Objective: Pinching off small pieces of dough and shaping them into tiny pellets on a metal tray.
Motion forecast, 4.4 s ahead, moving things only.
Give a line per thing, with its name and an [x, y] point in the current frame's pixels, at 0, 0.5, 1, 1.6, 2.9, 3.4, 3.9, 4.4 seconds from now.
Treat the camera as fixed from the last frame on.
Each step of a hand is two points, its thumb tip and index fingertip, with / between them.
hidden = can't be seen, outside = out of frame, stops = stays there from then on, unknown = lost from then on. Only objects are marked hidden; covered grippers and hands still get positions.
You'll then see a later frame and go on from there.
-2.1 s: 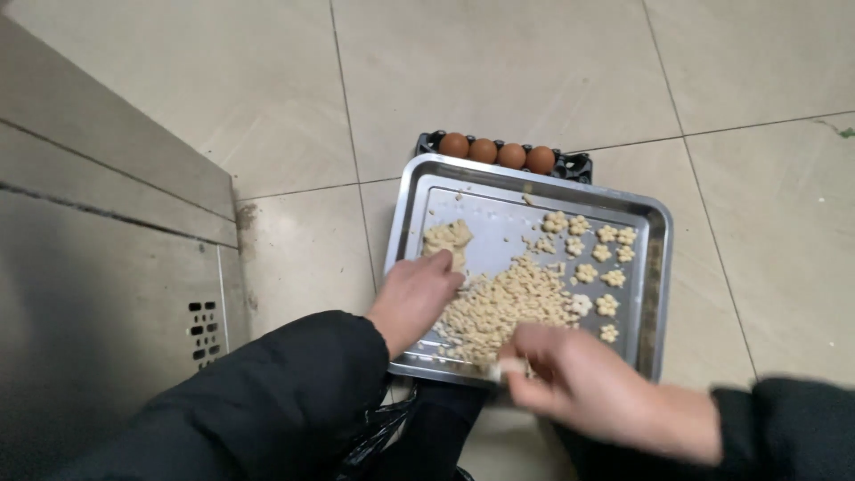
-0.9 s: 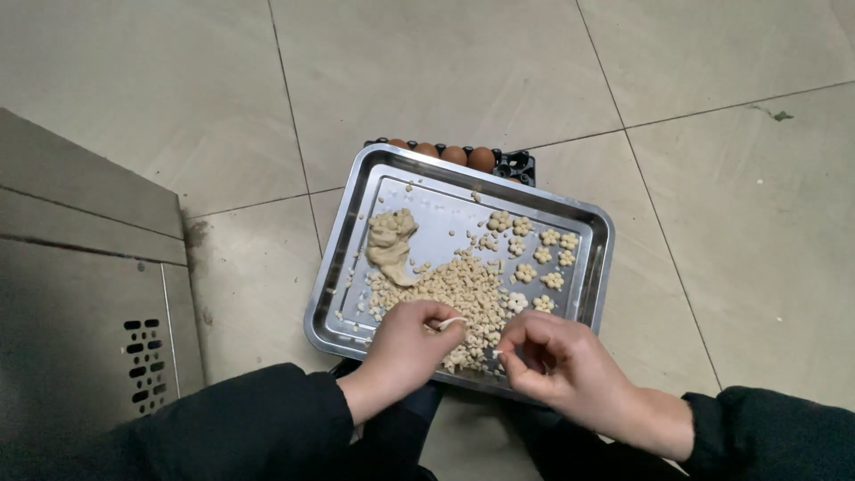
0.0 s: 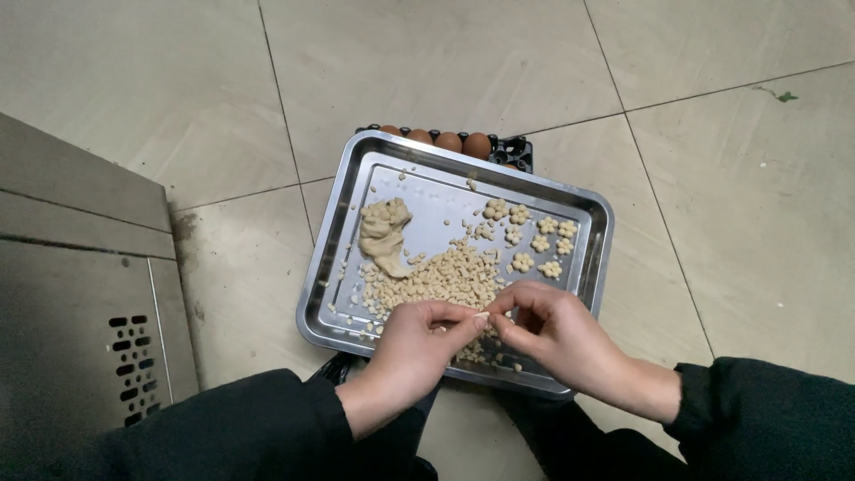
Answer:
small piece of dough: [480, 315] [466, 306] [452, 300] [471, 322] [476, 318] [462, 311] [477, 329] [474, 322]
left hand: [477, 327]/[479, 329] [464, 320]/[465, 317] [448, 311]/[449, 309] [462, 339]/[469, 329] [471, 330]/[464, 294] [450, 320]/[454, 315] [469, 337]/[472, 334] [462, 333]/[463, 325]
right hand: [497, 327]/[491, 328] [503, 328]/[494, 335] [495, 343]/[496, 346] [491, 344]/[484, 346] [491, 329]/[481, 325] [482, 347]/[494, 349] [488, 338]/[485, 341] [497, 328]/[495, 316]

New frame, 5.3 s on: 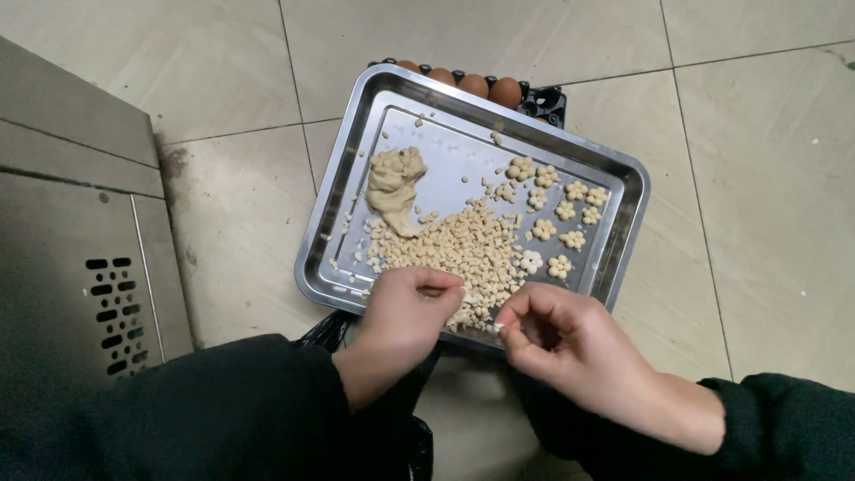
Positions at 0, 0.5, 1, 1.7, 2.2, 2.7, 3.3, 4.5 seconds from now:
small piece of dough: [465, 287] [491, 298] [479, 292] [495, 302] [486, 298] [499, 303] [516, 297] [496, 300]
left hand: [460, 301]/[462, 293] [488, 307]/[487, 299] [472, 296]/[472, 291] [484, 303]/[484, 298] [472, 294]/[479, 288] [484, 306]/[493, 294] [466, 282]/[470, 275] [477, 299]/[480, 279]
right hand: [507, 337]/[500, 336] [506, 314]/[498, 308] [507, 315]/[509, 314] [509, 321]/[505, 329] [517, 310]/[519, 321] [511, 322]/[504, 324] [527, 314]/[524, 315] [507, 322]/[506, 326]

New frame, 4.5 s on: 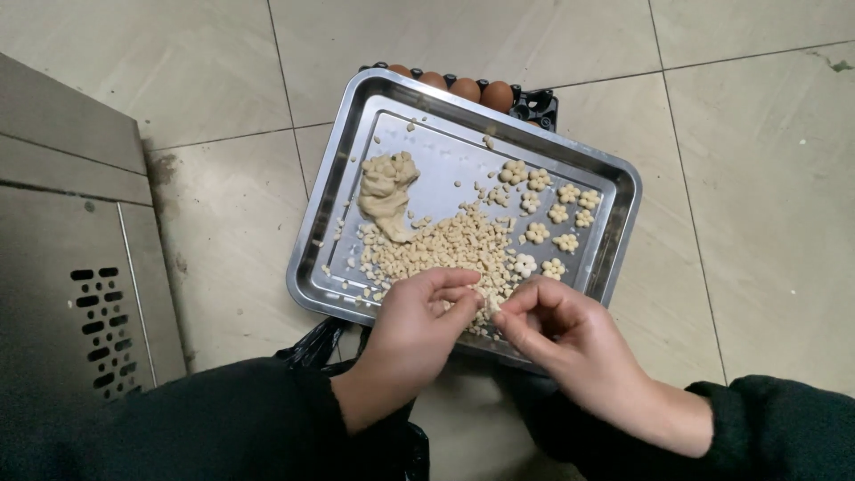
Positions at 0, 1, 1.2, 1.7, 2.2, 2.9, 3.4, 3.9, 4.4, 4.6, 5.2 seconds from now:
small piece of dough: [490, 305] [490, 302] [488, 304] [474, 296] [497, 303] [524, 267] hidden hidden hidden hidden hidden
left hand: [471, 303]/[474, 283] [471, 310]/[470, 275] [474, 311]/[474, 276] [465, 302]/[458, 275] [488, 312]/[491, 299] [488, 328]/[497, 335] [447, 293]/[462, 291] [397, 249]/[401, 236] [393, 231]/[390, 231] [396, 232]/[400, 226] [425, 242]/[418, 206]
right hand: [502, 326]/[501, 330] [509, 314]/[507, 318] [499, 321]/[486, 305] [495, 333]/[500, 334] [510, 315]/[486, 308] [526, 288]/[518, 295] [523, 285]/[510, 286] [519, 319]/[502, 312] [503, 324]/[488, 322] [475, 287]/[465, 285] [432, 221]/[430, 212]

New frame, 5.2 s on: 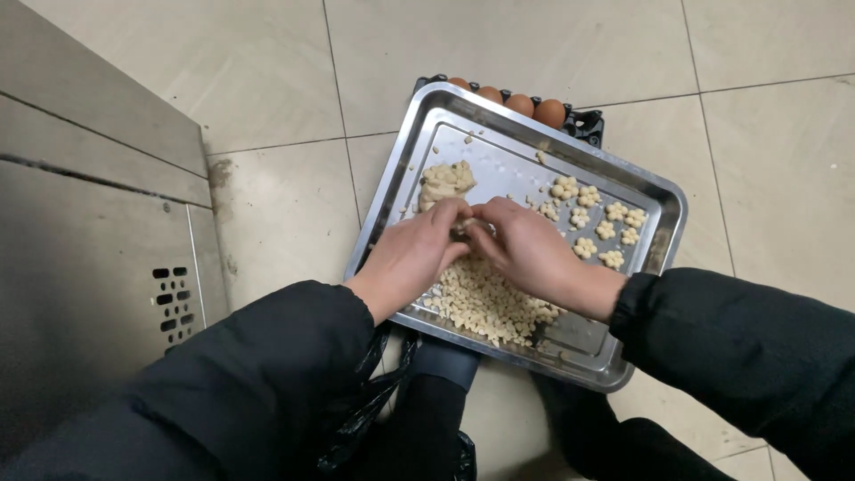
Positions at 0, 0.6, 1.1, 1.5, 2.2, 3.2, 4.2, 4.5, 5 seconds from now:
small piece of dough: [468, 228] [542, 321] [549, 337] [534, 315] [535, 315] [533, 315] [535, 310] [539, 314] [534, 307]
left hand: [466, 248]/[461, 214] [450, 256]/[469, 235] [556, 353]/[561, 342] [530, 328]/[534, 333] [528, 325]/[536, 322] [538, 324]/[536, 309] [532, 315]/[539, 320] stops
right hand: [474, 228]/[471, 220] [554, 325]/[535, 318] [566, 345]/[553, 306] [561, 323]/[551, 322] [552, 322]/[545, 324] [548, 325]/[546, 321] [551, 323]/[549, 320] [547, 315]/[548, 318] [549, 318]/[540, 322]

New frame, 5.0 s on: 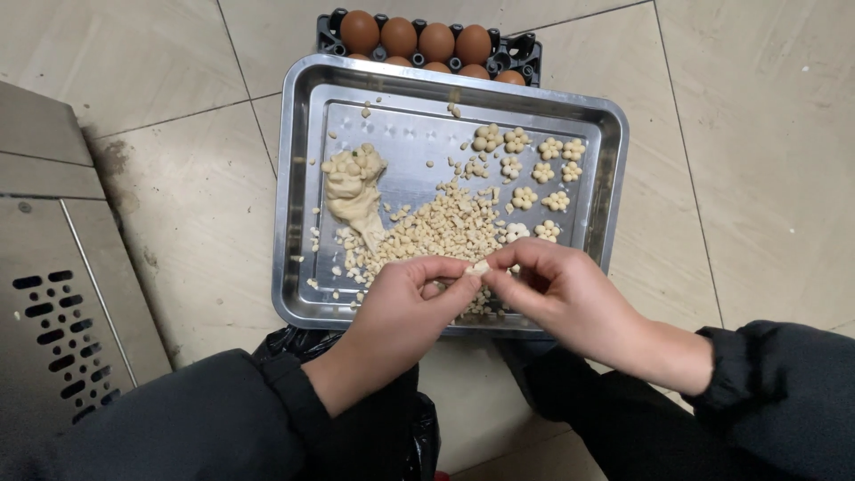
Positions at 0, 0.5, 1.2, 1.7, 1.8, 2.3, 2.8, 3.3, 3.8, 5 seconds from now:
small piece of dough: [478, 269] [478, 268] [484, 275] [478, 271] [475, 270] [486, 280] [484, 279] [486, 288] [479, 277] [496, 271]
left hand: [477, 283]/[484, 283] [474, 280]/[483, 281] [480, 295]/[481, 297] [471, 278]/[482, 281] [469, 277]/[481, 277] [476, 297]/[480, 303] [477, 294]/[483, 293] [482, 305]/[485, 307] [475, 295]/[481, 274] [487, 288]/[493, 284]
right hand: [495, 279]/[487, 283] [511, 278]/[490, 275] [500, 290]/[481, 280] [511, 278]/[487, 273] [503, 283]/[483, 273] [500, 300]/[502, 292] [513, 265]/[508, 265] [509, 290]/[503, 282] [502, 283]/[494, 245] [515, 258]/[511, 265]

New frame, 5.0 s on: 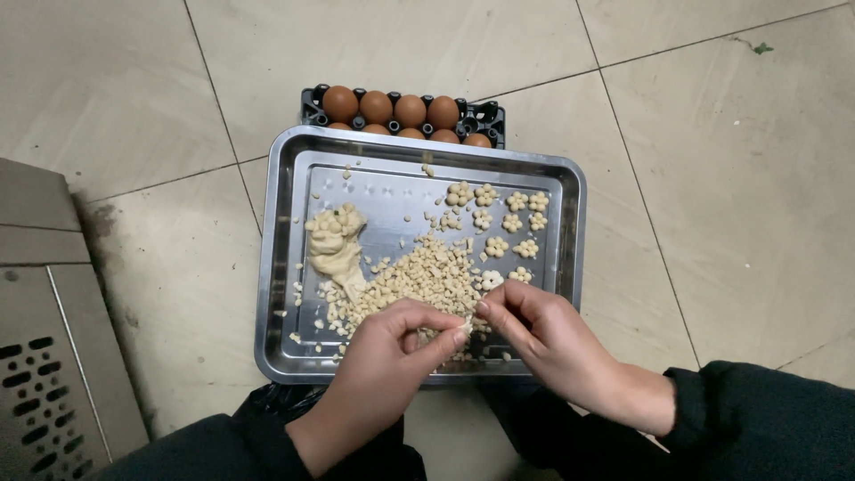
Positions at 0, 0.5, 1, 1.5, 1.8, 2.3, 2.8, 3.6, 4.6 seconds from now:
small piece of dough: [466, 326] [461, 334] [460, 333] [483, 362] [460, 329] [474, 320] [464, 317] [459, 343] [458, 331]
left hand: [458, 344]/[464, 339] [455, 343]/[469, 351] [455, 346]/[462, 337] [469, 368]/[477, 366] [453, 342]/[451, 317] [451, 350]/[462, 323] [423, 322]/[432, 302] [452, 355]/[461, 345] [453, 346]/[454, 314]
right hand: [484, 312]/[481, 318] [477, 343]/[467, 330] [476, 332]/[460, 314] [497, 320]/[477, 318] [478, 351]/[455, 327] [496, 319]/[479, 313] [484, 320]/[471, 320] [495, 298]/[492, 301] [477, 329]/[459, 332]

